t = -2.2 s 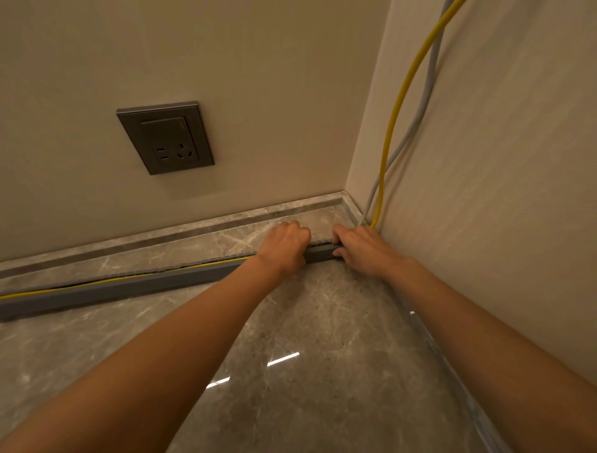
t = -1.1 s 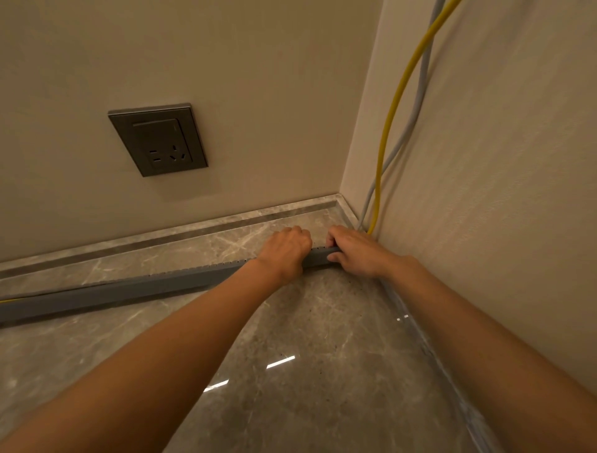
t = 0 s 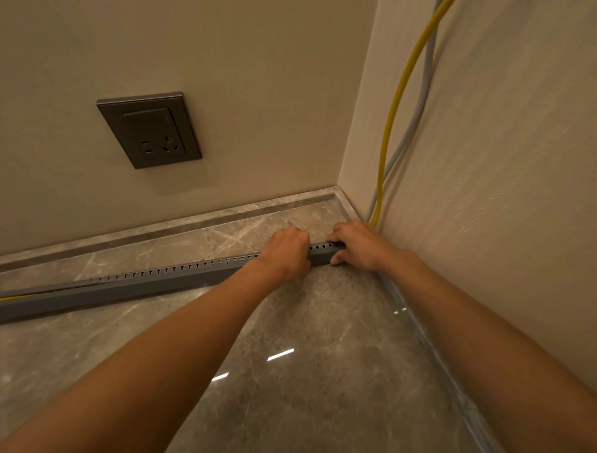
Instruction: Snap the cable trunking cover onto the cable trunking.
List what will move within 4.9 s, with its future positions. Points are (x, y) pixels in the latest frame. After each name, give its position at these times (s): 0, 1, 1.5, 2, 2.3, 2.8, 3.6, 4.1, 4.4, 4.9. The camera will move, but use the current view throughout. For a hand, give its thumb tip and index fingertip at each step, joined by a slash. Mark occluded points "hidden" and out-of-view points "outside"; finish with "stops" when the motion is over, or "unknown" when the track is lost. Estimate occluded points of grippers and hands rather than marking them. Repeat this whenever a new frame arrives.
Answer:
grey slotted cable trunking: (187, 266) (155, 268) (155, 265) (128, 272) (129, 272) (134, 273) (151, 268) (143, 267) (131, 269) (68, 279)
long grey trunking cover: (187, 279) (155, 281) (150, 279) (117, 286) (121, 287) (125, 288) (155, 278) (150, 278) (139, 279) (72, 291)
left hand: (304, 252)/(299, 243) (258, 260)/(256, 247) (252, 264)/(247, 246) (218, 273)/(213, 255) (219, 272)/(216, 258) (223, 266)/(220, 257) (144, 290)/(139, 271) (144, 280)/(139, 265) (128, 284)/(125, 267) (57, 299)/(59, 280)
right hand: (327, 258)/(325, 243) (287, 260)/(286, 240) (295, 253)/(292, 240) (239, 270)/(247, 250) (240, 272)/(248, 254) (244, 268)/(248, 256) (170, 280)/(186, 261) (170, 279)/(177, 259) (163, 280)/(172, 259) (83, 289)/(98, 267)

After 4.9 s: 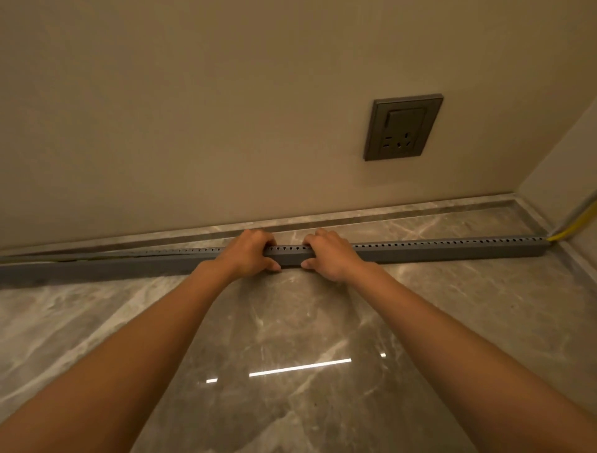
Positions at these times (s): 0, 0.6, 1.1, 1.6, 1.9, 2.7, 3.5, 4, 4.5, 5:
grey slotted cable trunking: (285, 249) (279, 251) (232, 252) (231, 252) (209, 254) (162, 258) (147, 259) (137, 262) (106, 262) (93, 265)
long grey trunking cover: (287, 260) (284, 261) (231, 262) (230, 263) (208, 265) (160, 270) (149, 272) (139, 274) (106, 275) (93, 276)
left hand: (280, 265)/(274, 249) (276, 262)/(273, 250) (215, 261)/(216, 251) (216, 265)/(218, 254) (188, 272)/(187, 258) (140, 265)/(142, 255) (69, 276)/(73, 260) (66, 277)/(69, 266) (17, 281)/(26, 263) (14, 282)/(27, 266)
right hand: (300, 260)/(303, 243) (294, 263)/(298, 251) (236, 263)/(242, 251) (241, 263)/(247, 255) (221, 266)/(231, 256) (167, 272)/(177, 262) (84, 276)/(99, 266) (84, 278)/(93, 271) (25, 279)/(42, 266) (27, 281)/(42, 270)

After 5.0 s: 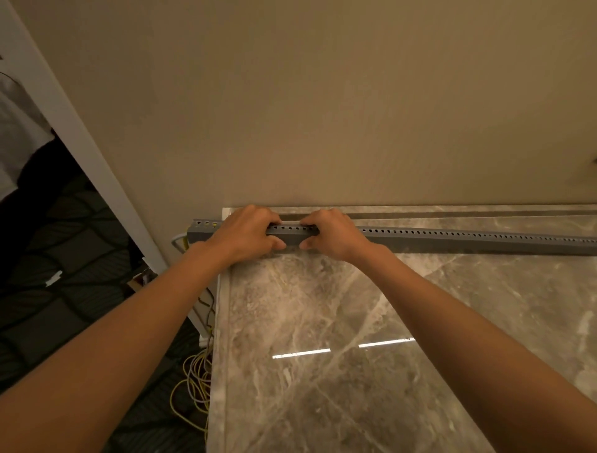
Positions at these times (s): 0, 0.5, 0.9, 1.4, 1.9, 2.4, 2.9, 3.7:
grey slotted cable trunking: (392, 233) (386, 232) (391, 230) (385, 229) (447, 243) (474, 238) (472, 227) (506, 225)
long grey trunking cover: (392, 244) (386, 244) (391, 242) (379, 241) (448, 235) (475, 231) (472, 219) (506, 217)
left hand: (286, 243)/(280, 228) (252, 238)/(250, 226) (252, 236)/(251, 226) (341, 233)/(349, 218) (412, 235)/(418, 223) (461, 232)/(449, 220) (459, 224)/(448, 217) (494, 214)/(489, 206)
right hand: (299, 243)/(301, 234) (274, 236)/(274, 227) (275, 235)/(275, 227) (390, 241)/(390, 212) (483, 257)/(486, 222) (530, 241)/(526, 233) (526, 222)/(519, 211) (531, 220)/(528, 210)

